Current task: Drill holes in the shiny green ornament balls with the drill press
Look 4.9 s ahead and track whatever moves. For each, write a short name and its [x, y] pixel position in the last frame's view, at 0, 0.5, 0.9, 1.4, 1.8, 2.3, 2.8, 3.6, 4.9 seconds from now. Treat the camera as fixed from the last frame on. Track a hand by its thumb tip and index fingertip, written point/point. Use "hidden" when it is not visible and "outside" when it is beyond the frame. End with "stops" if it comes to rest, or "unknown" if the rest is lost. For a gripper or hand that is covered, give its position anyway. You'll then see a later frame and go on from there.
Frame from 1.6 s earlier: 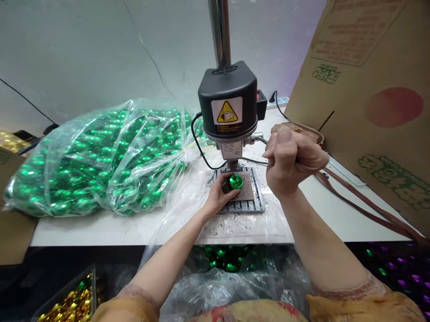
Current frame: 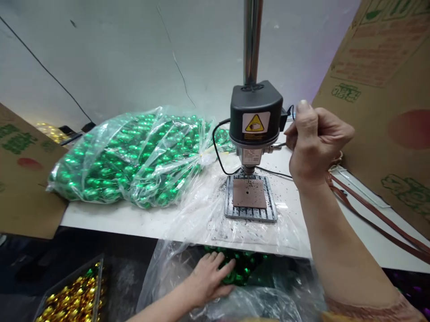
shiny green ornament ball: hidden hidden hidden [200, 180] [200, 180] [196, 181] [210, 178] [237, 183] [248, 187]
clear plastic bag of green balls: [134, 159] [134, 159] [133, 159] [128, 159] stops
left hand: [232, 285]/[242, 260] [166, 190]/[138, 185] [172, 166]/[171, 159] [167, 177]/[163, 165] [196, 172]/[197, 163] [190, 186]/[196, 179] [208, 177]/[207, 169] [240, 186]/[237, 175] [254, 194]/[248, 179]

